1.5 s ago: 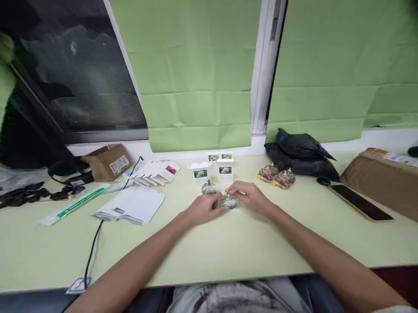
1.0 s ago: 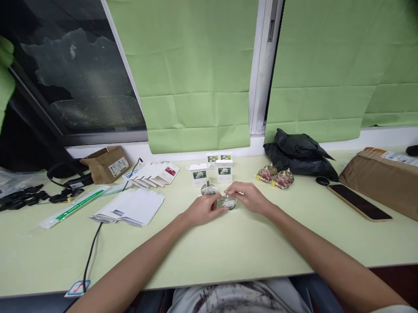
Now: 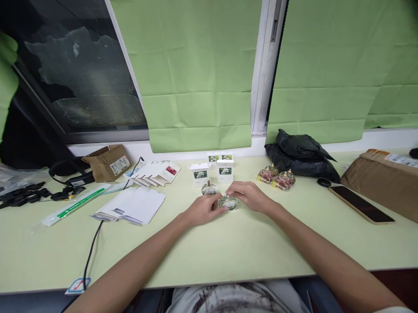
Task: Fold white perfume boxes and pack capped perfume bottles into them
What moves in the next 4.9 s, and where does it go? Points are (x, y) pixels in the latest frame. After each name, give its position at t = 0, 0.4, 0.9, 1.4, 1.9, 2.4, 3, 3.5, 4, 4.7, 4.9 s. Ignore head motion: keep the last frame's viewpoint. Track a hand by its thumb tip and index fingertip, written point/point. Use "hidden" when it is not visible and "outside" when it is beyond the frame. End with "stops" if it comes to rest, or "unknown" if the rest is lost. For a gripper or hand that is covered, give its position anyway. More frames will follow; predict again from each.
small metallic perfume cap: hidden hidden hidden hidden hidden (247, 180) (246, 185) (245, 189) (242, 189) stops
right hand: (231, 194)/(230, 199) (231, 194)/(229, 199) (228, 195)/(233, 198) (230, 198)/(227, 192) (228, 194)/(229, 195) (244, 181)/(243, 181) (246, 188)/(246, 189) (245, 190)/(245, 189) (244, 191)/(242, 191) (243, 193)/(240, 191) (243, 193)/(238, 191)

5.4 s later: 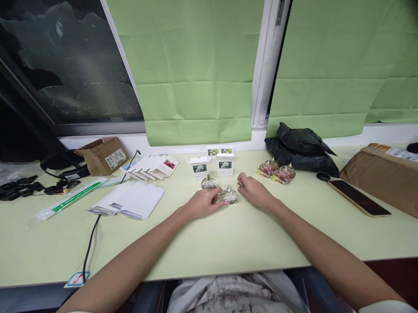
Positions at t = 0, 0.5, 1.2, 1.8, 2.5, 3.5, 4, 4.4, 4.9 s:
round clear glass perfume bottle: (229, 196) (227, 197) (225, 197) (225, 197) (227, 198) (227, 186) stops
small metallic perfume cap: (240, 183) (230, 183) (228, 189) (229, 189) (230, 189) (229, 177) stops
left hand: (227, 203)/(217, 202) (227, 203)/(218, 202) (227, 203)/(221, 201) (227, 202)/(220, 201) (219, 195)/(220, 189) (214, 188)/(212, 179) (215, 187)/(211, 176) (199, 171)/(185, 157) (198, 171)/(194, 161)
right hand: (241, 188)/(239, 183) (233, 186)/(229, 180) (232, 194)/(228, 190) (231, 194)/(229, 191) (229, 198)/(233, 194) (232, 184)/(229, 178) (232, 184)/(230, 178) stops

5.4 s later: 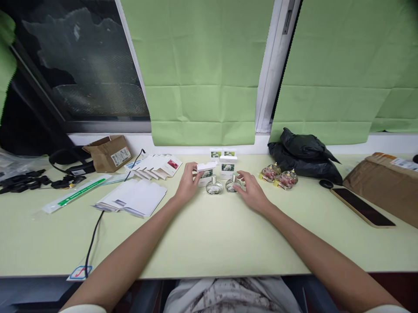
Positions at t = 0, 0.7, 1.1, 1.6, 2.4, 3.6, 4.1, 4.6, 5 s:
round clear glass perfume bottle: (214, 188) (215, 191) (216, 192) (219, 193) (224, 198) (223, 197) (223, 197) (225, 193) (235, 179)
white perfume box with flower picture: (206, 173) (211, 177) (213, 179) (212, 180) (213, 181) (214, 181) (214, 181) stops
left hand: (202, 172)/(200, 167) (207, 176)/(206, 170) (209, 178)/(209, 172) (209, 179)/(210, 173) (211, 180)/(210, 173) (212, 180)/(209, 173) (211, 180)/(209, 172) (208, 179)/(208, 173) (208, 181)/(210, 175)
right hand: (236, 186)/(237, 173) (225, 204)/(216, 193) (225, 203)/(218, 197) (226, 199)/(222, 188) (227, 201)/(226, 195) (223, 199)/(227, 197) (223, 198)/(227, 197) (227, 194)/(229, 192) (239, 181)/(245, 182)

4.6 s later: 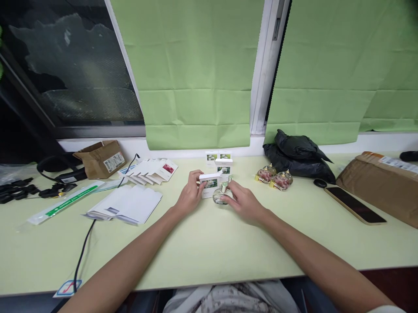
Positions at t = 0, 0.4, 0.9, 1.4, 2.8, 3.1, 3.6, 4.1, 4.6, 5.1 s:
round clear glass perfume bottle: (222, 197) (232, 182) (235, 178) (227, 186) (236, 179) (225, 192) (221, 205) (222, 207) (223, 204) (226, 197)
white perfume box with flower picture: (210, 184) (209, 187) (219, 192) (220, 194) (210, 185) (201, 181) (201, 182) (201, 181) (201, 182) (208, 184)
left hand: (204, 182)/(203, 177) (204, 185)/(206, 178) (208, 194)/(214, 194) (207, 195)/(214, 196) (211, 190)/(206, 184) (204, 182)/(198, 178) (205, 182)/(199, 176) (205, 183)/(199, 176) (205, 183)/(200, 177) (197, 187)/(203, 179)
right hand: (223, 197)/(226, 195) (235, 184)/(241, 185) (240, 180)/(241, 175) (232, 187)/(233, 181) (239, 179)/(240, 175) (228, 189)/(227, 187) (222, 203)/(222, 201) (217, 204)/(221, 204) (226, 204)/(218, 191) (225, 199)/(225, 192)

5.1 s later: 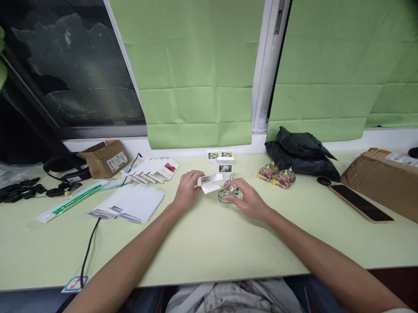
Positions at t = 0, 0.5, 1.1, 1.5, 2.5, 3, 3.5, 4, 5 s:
round clear glass perfume bottle: (227, 195) (232, 184) (224, 190) (225, 189) (226, 186) (225, 187) hidden hidden (223, 198)
white perfume box with flower picture: (210, 183) (214, 187) (220, 195) (223, 195) (224, 199) (224, 200) (224, 199) (224, 198) (224, 204)
left hand: (198, 185)/(205, 178) (203, 187)/(211, 180) (213, 192)/(217, 187) (218, 195)/(221, 188) (230, 203)/(226, 195) (229, 203)/(224, 195) (229, 203)/(225, 194) (229, 202)/(225, 194) (223, 201)/(223, 198)
right hand: (227, 197)/(226, 190) (233, 189)/(235, 179) (228, 195)/(227, 185) (230, 193)/(226, 186) (230, 193)/(228, 180) (230, 192)/(225, 181) (228, 195)/(223, 187) (227, 193)/(225, 191) (229, 203)/(229, 199)

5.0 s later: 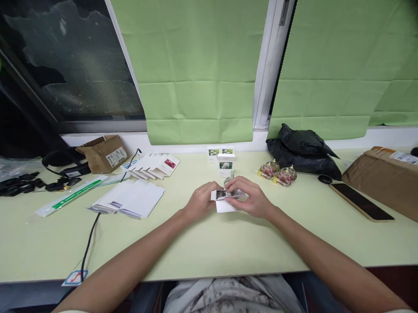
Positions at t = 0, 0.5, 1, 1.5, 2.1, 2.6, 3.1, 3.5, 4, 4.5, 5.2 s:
white perfume box with flower picture: (224, 201) (223, 205) (224, 192) (222, 193) (222, 191) stops
left hand: (223, 198)/(223, 195) (222, 201)/(225, 192) (226, 196)/(217, 194) (224, 203)/(222, 189) (224, 201)/(223, 181) (229, 209)/(224, 179) (230, 208)/(225, 179) (226, 203)/(220, 177) (215, 182)/(219, 181) stops
right hand: (229, 200)/(229, 196) (226, 200)/(222, 194) (234, 184)/(229, 183) (238, 185)/(231, 188) (229, 197)/(226, 194) (229, 190)/(225, 190) (229, 191)/(226, 191) (231, 187)/(229, 187) (231, 188)/(229, 189) (232, 191)/(228, 191) (234, 189)/(241, 194)

